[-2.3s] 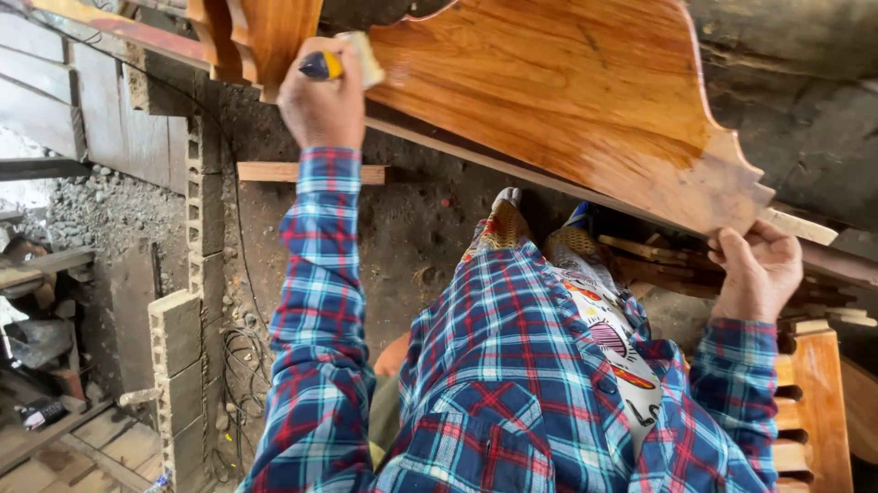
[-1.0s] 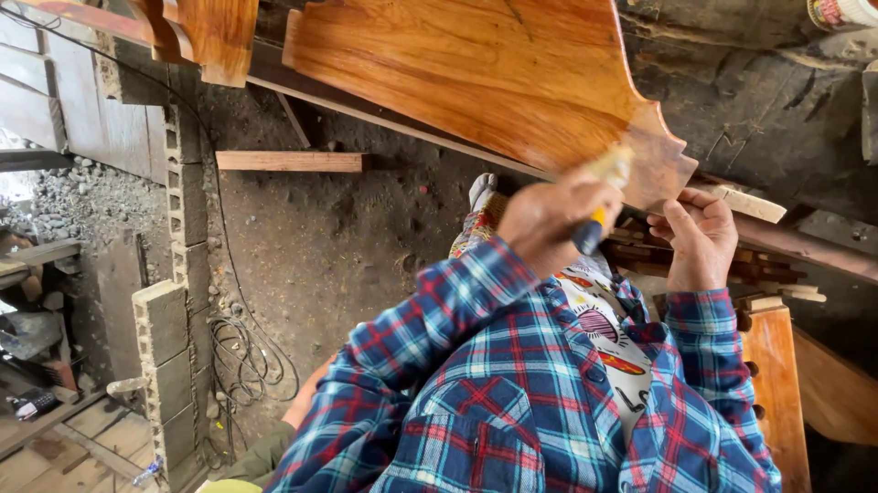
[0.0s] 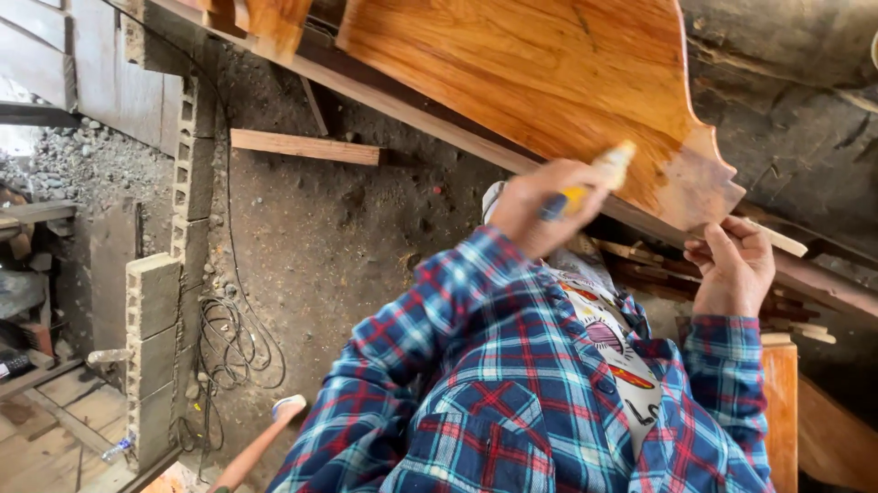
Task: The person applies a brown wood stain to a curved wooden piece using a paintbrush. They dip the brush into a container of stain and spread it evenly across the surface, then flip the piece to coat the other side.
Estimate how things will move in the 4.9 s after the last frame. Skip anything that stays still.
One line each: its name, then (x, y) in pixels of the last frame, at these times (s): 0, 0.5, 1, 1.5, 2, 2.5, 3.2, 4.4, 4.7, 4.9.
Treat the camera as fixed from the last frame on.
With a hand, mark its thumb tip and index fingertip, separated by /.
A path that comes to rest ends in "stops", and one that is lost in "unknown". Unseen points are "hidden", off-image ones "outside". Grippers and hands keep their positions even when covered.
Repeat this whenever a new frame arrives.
paintbrush with yellow and dark blue handle: (587, 189) (351, 0) (478, 47) (512, 51) (325, 34) (550, 155) (607, 122) (621, 135) (629, 112) (741, 211)
curved wooden panel: (542, 82) (550, 81) (571, 86) (575, 91) (563, 78) (551, 82) (541, 65) (547, 65) (549, 69) (540, 73)
left hand: (599, 192)/(605, 187) (368, 4)/(369, 5) (502, 49)/(508, 37) (525, 49)/(524, 60) (342, 25)/(340, 26) (563, 154)/(565, 153) (584, 118)/(586, 111) (637, 131)/(643, 126) (663, 104)/(653, 114) (748, 206)/(760, 197)
right hand: (713, 225)/(725, 223) (714, 228)/(727, 224) (715, 233)/(731, 229) (713, 233)/(725, 227) (714, 231)/(727, 227) (715, 230)/(728, 225) (711, 228)/(713, 221) stops

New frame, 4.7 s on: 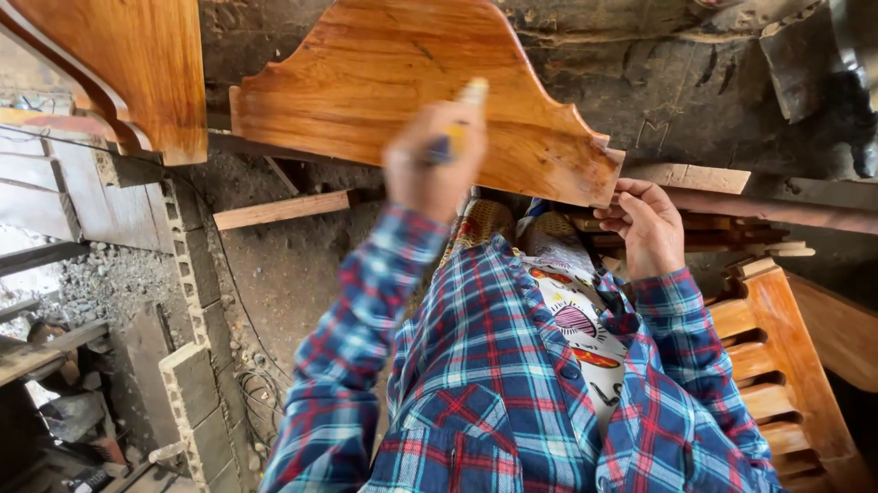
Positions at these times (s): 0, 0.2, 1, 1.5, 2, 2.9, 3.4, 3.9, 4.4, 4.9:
paintbrush with yellow and dark blue handle: (457, 129) (601, 180) (499, 192) (557, 218) (354, 191) (242, 134) (352, 170) (213, 147) (306, 80) (240, 84)
curved wooden panel: (418, 93) (412, 100) (415, 105) (416, 101) (419, 99) (454, 96) (453, 90) (459, 92) (455, 96) (443, 99)
left hand: (485, 112)/(477, 124) (605, 174)/(613, 162) (513, 190)/(510, 187) (564, 218)/(563, 214) (366, 187)/(365, 184) (249, 120)/(253, 122) (357, 186)/(356, 184) (223, 139)/(223, 142) (322, 76)/(320, 69) (238, 70)/(241, 75)
right hand: (623, 198)/(615, 187) (622, 195)/(616, 188) (628, 196)/(619, 182) (626, 198)/(617, 179) (626, 196)/(615, 180) (622, 203)/(628, 179) (598, 211)/(613, 184) (603, 207)/(622, 186) (617, 197)/(630, 187) (609, 199)/(621, 183)

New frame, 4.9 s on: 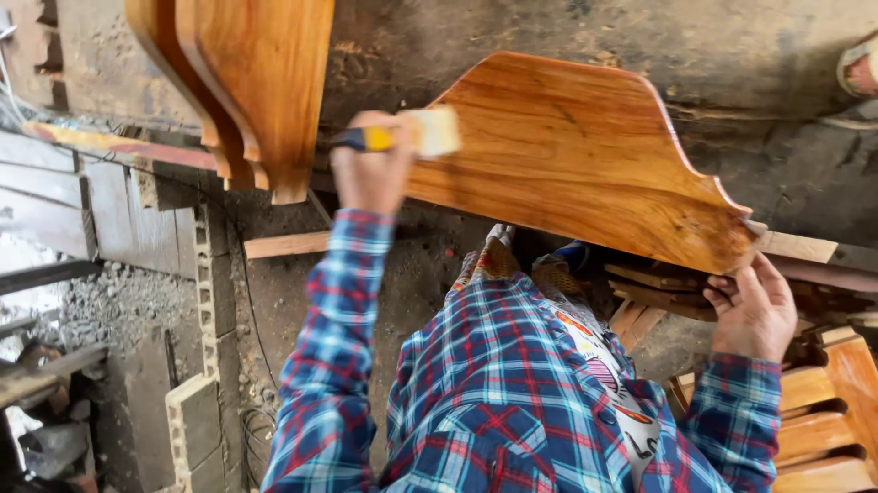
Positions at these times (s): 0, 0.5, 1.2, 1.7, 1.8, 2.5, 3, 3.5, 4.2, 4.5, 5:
paintbrush with yellow and dark blue handle: (395, 137) (645, 151) (390, 142) (593, 206) (615, 231) (290, 194) (325, 203) (360, 189) (354, 184) (349, 185) (356, 183)
curved wooden panel: (556, 157) (538, 149) (554, 157) (554, 152) (555, 150) (569, 149) (575, 151) (553, 151) (541, 182) (538, 174) (539, 172)
left hand: (397, 124)/(396, 128) (658, 146)/(661, 159) (396, 130)/(396, 133) (603, 208)/(605, 206) (624, 231)/(621, 232) (294, 178)/(293, 189) (320, 188)/(318, 181) (354, 176)/(350, 152) (350, 172)/(351, 153) (348, 170)/(354, 166) (352, 168)/(355, 143)
right hand: (743, 268)/(751, 252) (741, 269)/(742, 253) (740, 270)/(740, 252) (748, 265)/(752, 249) (750, 265)/(756, 250) (762, 253)/(749, 233) (779, 208)/(766, 208) (780, 203)/(774, 209) (749, 269)/(748, 272) (732, 284)/(741, 270) (746, 261)/(746, 255)

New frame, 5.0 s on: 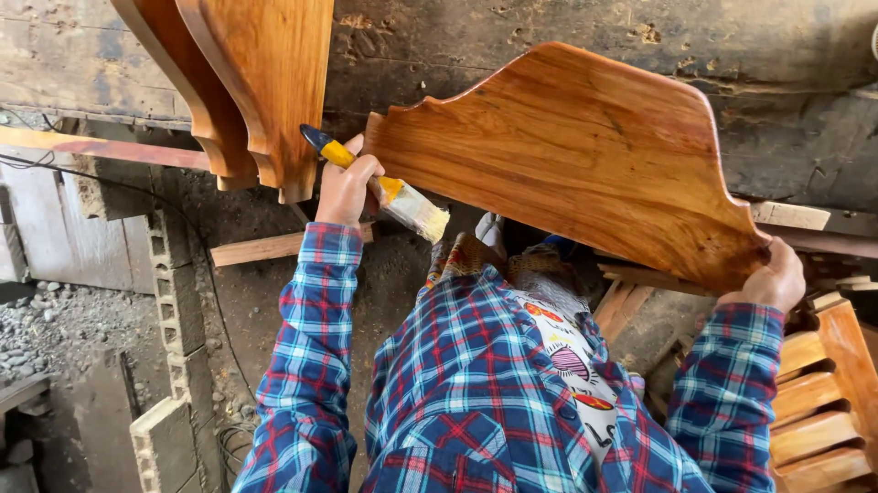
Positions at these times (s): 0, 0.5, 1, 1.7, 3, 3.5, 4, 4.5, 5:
paintbrush with yellow and dark blue handle: (377, 182) (382, 130) (382, 140) (379, 160) (354, 191) (332, 173) (305, 147) (317, 153) (321, 148)
curved wooden panel: (573, 162) (611, 83) (616, 65) (604, 106) (584, 177) (600, 155) (608, 145) (614, 144) (616, 148)
left hand: (377, 166)/(371, 138) (384, 114)/(393, 91) (384, 123)/(379, 79) (379, 141)/(370, 113) (357, 176)/(335, 119) (339, 139)/(345, 134) (311, 108)/(331, 119) (321, 120)/(341, 134) (310, 110)/(327, 124)
right hand: (774, 241)/(771, 235) (847, 177)/(839, 182) (854, 151)/(853, 164) (843, 154)/(841, 182) (832, 189)/(830, 213) (829, 180)/(832, 210) (827, 177)/(831, 209) (836, 179)/(841, 196) (830, 179)/(832, 219)

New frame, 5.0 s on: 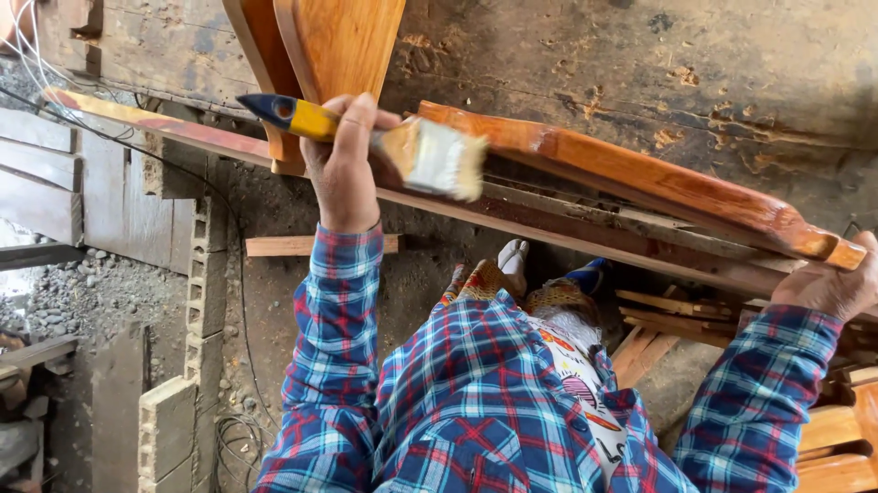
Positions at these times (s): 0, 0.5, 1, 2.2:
paintbrush with yellow and dark blue handle: (370, 137) (402, 156) (399, 174) (402, 176)
curved wooden panel: (645, 185) (628, 202) (603, 227) (600, 216)
left hand: (367, 103)/(379, 118) (401, 110)/(404, 133) (395, 136)/(401, 150) (399, 137)/(405, 154)
right hand: (862, 237)/(863, 278) (849, 250)/(847, 274) (837, 258)/(847, 274) (849, 232)/(856, 230)

